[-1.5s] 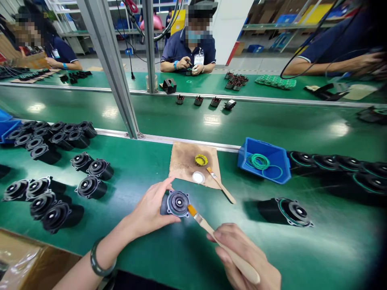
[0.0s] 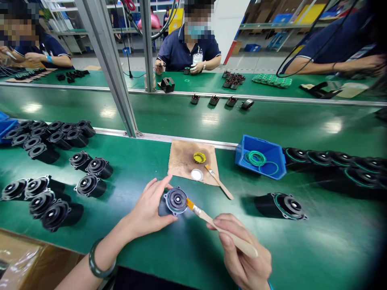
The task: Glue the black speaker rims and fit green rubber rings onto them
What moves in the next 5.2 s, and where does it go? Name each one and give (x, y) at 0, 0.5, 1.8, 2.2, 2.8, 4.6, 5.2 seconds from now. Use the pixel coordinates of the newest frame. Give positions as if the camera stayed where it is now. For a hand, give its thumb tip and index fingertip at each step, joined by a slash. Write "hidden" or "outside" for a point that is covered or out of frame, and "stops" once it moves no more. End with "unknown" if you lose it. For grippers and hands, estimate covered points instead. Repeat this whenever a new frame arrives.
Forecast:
wide wooden brush with orange bristles: (221, 230) (220, 240) (209, 254) (220, 224) hidden (256, 180) (210, 143)
round black speaker housing: (176, 201) (176, 202) (175, 203) (173, 201) (233, 194) (275, 189) (275, 189)
left hand: (174, 217)/(172, 176) (179, 219)/(171, 182) (171, 211)/(167, 182) (166, 211)/(164, 180) (216, 199)/(215, 168) (164, 182)/(171, 166) (163, 177)/(179, 162)
right hand: (223, 233)/(215, 228) (219, 243)/(211, 241) (216, 265)/(209, 256) (225, 221)/(218, 226) unknown

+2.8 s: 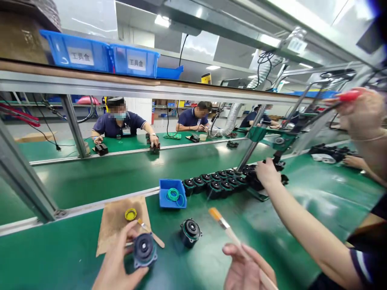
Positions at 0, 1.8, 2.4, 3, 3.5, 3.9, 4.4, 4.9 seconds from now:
wide wooden brush with orange bristles: hidden (157, 226) (139, 198) (143, 201) (141, 207) (141, 214) (108, 265) (96, 262)
round black speaker housing: (145, 250) (180, 224) (180, 224) (180, 224) (180, 224) (180, 224) (180, 224) hidden
left hand: (139, 264)/(134, 227) (86, 276)/(95, 246) (89, 267)/(111, 232) (87, 268)/(109, 224) (89, 270)/(110, 229) (89, 270)/(106, 234) outside/(58, 277) outside

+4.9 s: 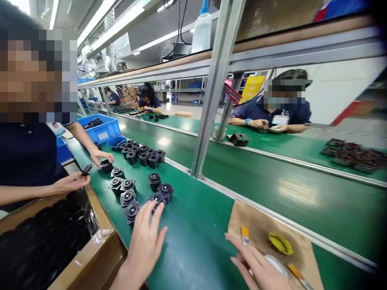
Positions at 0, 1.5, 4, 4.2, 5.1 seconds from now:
round black speaker housing: (157, 202) (191, 253) hidden (234, 282) (234, 282)
round black speaker housing: (133, 213) hidden hidden (207, 265) (200, 264)
green rubber ring: hidden hidden outside outside (232, 285)
left hand: (161, 225)/(164, 206) (146, 210)/(138, 186) unknown
right hand: (234, 259)/(224, 233) (193, 239)/(189, 208) outside outside (244, 287)/(229, 267)

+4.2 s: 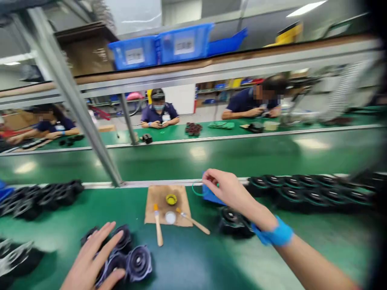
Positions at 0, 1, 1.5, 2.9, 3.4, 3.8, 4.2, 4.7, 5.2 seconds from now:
green rubber ring: (199, 188) (138, 263) (140, 261) stops
green rubber ring: hidden hidden hidden (217, 191) (161, 209) (108, 246) (118, 239) stops
green rubber ring: hidden hidden hidden (217, 191) (160, 209) (100, 250) hidden hidden hidden
left hand: (112, 271)/(115, 242) (129, 273)/(129, 264) (130, 272)/(133, 276) unknown
right hand: (201, 183)/(201, 187) (140, 257)/(133, 252) (147, 258)/(144, 256) (213, 187)/(215, 186) (161, 199)/(160, 200) (110, 236)/(114, 239) (118, 226)/(117, 231) (122, 241)/(117, 234) (124, 243)/(125, 242)

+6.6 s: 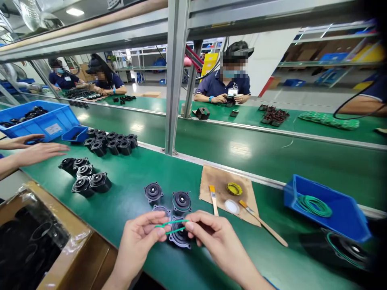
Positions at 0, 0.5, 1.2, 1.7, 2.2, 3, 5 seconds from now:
green rubber ring: (175, 226) (170, 231) (181, 230) (183, 231) (183, 231) (184, 228) (184, 228)
left hand: (166, 226)/(166, 215) (170, 236)/(173, 230) (177, 242)/(176, 230) (176, 243)/(176, 240) (177, 241)/(177, 236) (166, 282)/(164, 269) unknown
right hand: (184, 222)/(183, 233) (178, 224)/(174, 231) (192, 229)/(181, 228) (198, 236)/(190, 236) (194, 248)/(188, 247) (171, 266)/(163, 259) unknown

